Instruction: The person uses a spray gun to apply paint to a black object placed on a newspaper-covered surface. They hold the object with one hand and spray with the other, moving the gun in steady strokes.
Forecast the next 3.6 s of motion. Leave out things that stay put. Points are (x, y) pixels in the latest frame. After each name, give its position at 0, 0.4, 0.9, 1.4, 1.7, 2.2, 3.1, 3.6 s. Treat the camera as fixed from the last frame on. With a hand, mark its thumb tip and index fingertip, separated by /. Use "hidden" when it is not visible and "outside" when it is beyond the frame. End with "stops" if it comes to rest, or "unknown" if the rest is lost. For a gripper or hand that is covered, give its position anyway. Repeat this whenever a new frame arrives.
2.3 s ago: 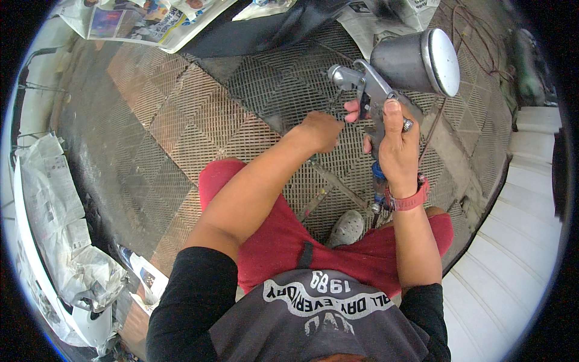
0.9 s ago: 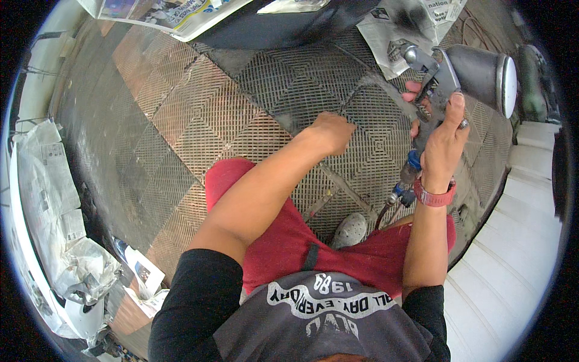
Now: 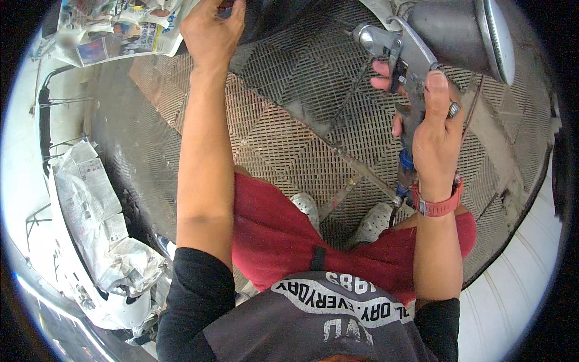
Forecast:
silver paint spray gun with cup: (418, 54) (427, 61) (418, 58) (433, 28) (437, 27) (427, 20) (438, 1) (416, 28)
left hand: outside outside outside (240, 2)/(227, 3) (300, 51)/(296, 47) (407, 119)/(407, 119) (281, 193)/(272, 158) (266, 200)/(258, 180)
right hand: (435, 65)/(394, 54) (442, 73)/(402, 63) (430, 68)/(394, 56) (450, 35)/(408, 32) (450, 37)/(411, 34) (446, 30)/(399, 36) (449, 6)/(421, 4) (438, 41)/(395, 41)

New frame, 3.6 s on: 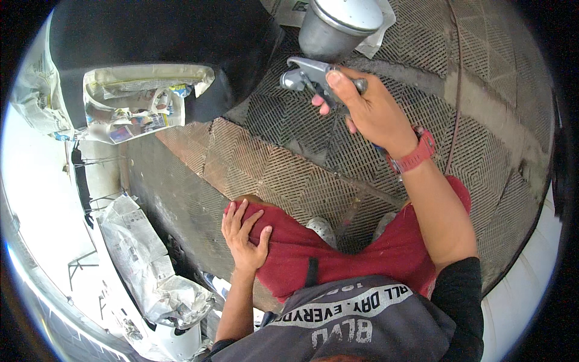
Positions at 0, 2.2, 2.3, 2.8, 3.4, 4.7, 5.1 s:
silver paint spray gun with cup: (318, 65) (330, 77) (344, 44) (294, 72) (217, 77) outside outside
left hand: (268, 227)/(260, 213) (257, 217)/(253, 206) (254, 214)/(250, 203) (261, 199)/(256, 190) (288, 184)/(281, 173) (293, 183)/(285, 171) (294, 182)/(286, 170)
right hand: (330, 71)/(314, 82) (328, 93)/(323, 88) (341, 57)/(334, 66) (300, 85)/(287, 84) (207, 92)/(232, 92) outside outside/(213, 28)

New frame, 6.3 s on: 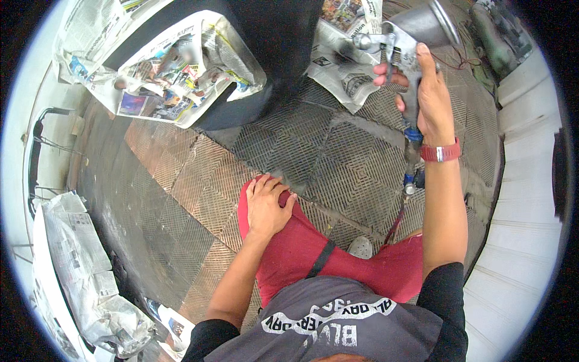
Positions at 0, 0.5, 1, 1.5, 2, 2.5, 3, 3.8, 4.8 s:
silver paint spray gun with cup: (407, 43) (399, 43) (368, 75) (383, 67) (356, 94) (372, 70) (326, 110) (277, 135) (273, 154)
right hand: (419, 42)/(388, 50) (401, 44)/(385, 57) (383, 72)/(355, 87) (386, 68)/(373, 82) (367, 97)/(346, 106) (372, 72)/(362, 85) (328, 123)/(319, 114) (273, 150)/(276, 136) (269, 170)/(269, 151)

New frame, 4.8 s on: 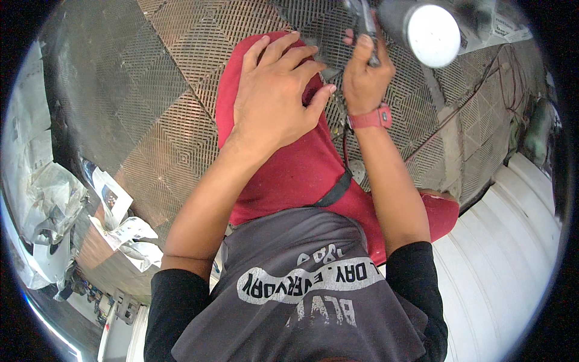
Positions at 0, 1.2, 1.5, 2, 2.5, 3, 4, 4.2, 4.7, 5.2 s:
silver paint spray gun with cup: (376, 23) (456, 62) (444, 50) (449, 37) (453, 17) (484, 27) (502, 81) (477, 60) (513, 71) (517, 79)
left hand: (328, 88)/(320, 66) (315, 83)/(308, 62) (327, 79)/(318, 59) (335, 78)/(327, 59) (344, 82)/(339, 62) (349, 85)/(343, 65) (348, 84)/(343, 65) (349, 84)/(343, 65) (340, 86)/(338, 69) (348, 87)/(345, 70)
right hand: (360, 35)/(369, 15) (451, 65)/(435, 62) (446, 60)/(418, 52) (456, 48)/(423, 40) (455, 27)/(424, 20) (492, 38)/(458, 30) (505, 91)/(479, 76) (487, 75)/(457, 56) (514, 76)/(491, 67) (527, 95)/(496, 69)

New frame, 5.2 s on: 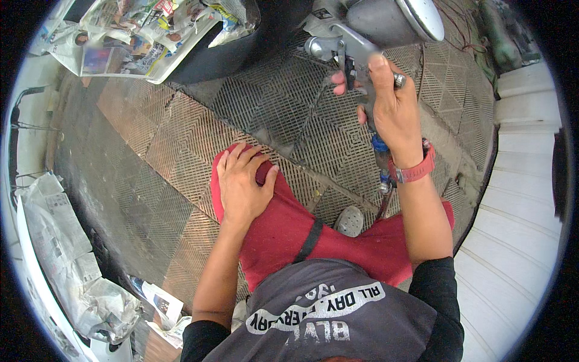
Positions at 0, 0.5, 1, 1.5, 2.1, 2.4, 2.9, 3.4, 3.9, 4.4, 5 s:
silver paint spray gun with cup: (362, 45) (427, 9) (416, 2) outside outside outside (389, 29) (371, 46) (374, 44) (330, 88) (332, 100)
left hand: (274, 168)/(266, 158) (275, 168)/(266, 157) (279, 167)/(270, 155) (278, 168)/(269, 155) (277, 168)/(268, 156) (274, 169)/(267, 159) (263, 177)/(257, 168) (251, 186)/(247, 176) unknown
right hand: (374, 50)/(347, 60) (431, 14)/(408, 29) (431, 10)/(389, 13) outside/(377, 1) outside outside (399, 22)/(376, 25) (381, 52)/(355, 60) (377, 46)/(359, 49) (330, 103)/(320, 88) (324, 114)/(326, 93)

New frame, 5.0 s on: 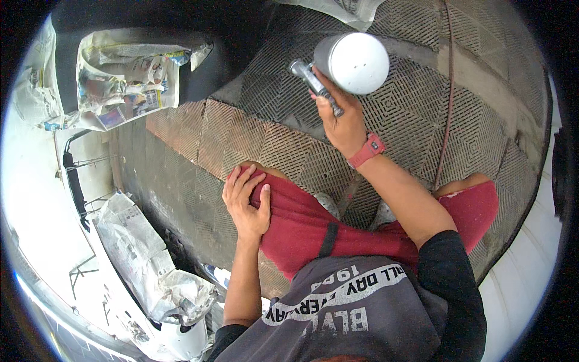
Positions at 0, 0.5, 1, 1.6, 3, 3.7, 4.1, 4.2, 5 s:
silver paint spray gun with cup: (321, 80) (266, 115) (337, 18) (326, 39) (329, 20) (341, 2) outside outside outside
left hand: (265, 187)/(263, 177) (262, 191)/(259, 181) (260, 192)/(257, 182) (261, 192)/(258, 181) (262, 198)/(260, 187) (300, 194)/(295, 174) (340, 218)/(302, 175) (363, 207)/(329, 157) (389, 157)/(375, 115)
right hand: (316, 98)/(313, 74) (264, 140)/(268, 126) (339, 22)/(327, 33) (329, 39)/(319, 49) (331, 14)/(326, 21) (340, 7)/(334, 20) outside outside outside

